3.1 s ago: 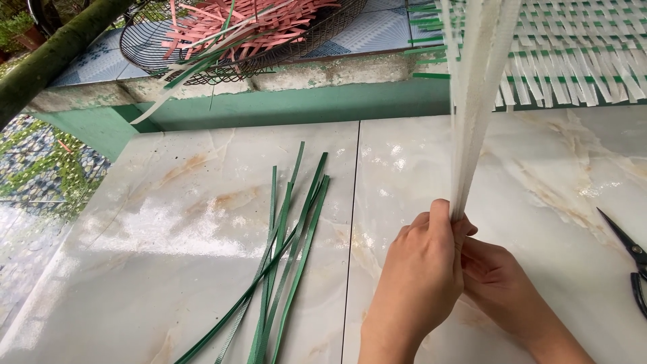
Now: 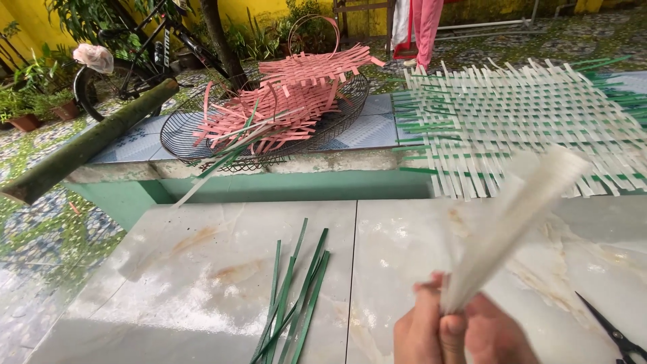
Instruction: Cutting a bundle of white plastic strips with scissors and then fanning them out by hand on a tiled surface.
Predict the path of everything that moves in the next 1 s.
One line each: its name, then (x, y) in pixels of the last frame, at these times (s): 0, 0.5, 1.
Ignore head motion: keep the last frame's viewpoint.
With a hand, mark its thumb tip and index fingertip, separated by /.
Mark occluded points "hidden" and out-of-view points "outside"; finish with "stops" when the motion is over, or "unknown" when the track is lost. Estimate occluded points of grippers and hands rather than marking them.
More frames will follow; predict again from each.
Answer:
bundle of white plastic strips: (511, 227) (616, 260) outside
right hand: (473, 312)/(436, 308) (545, 305)/(527, 330) (603, 281)/(640, 340)

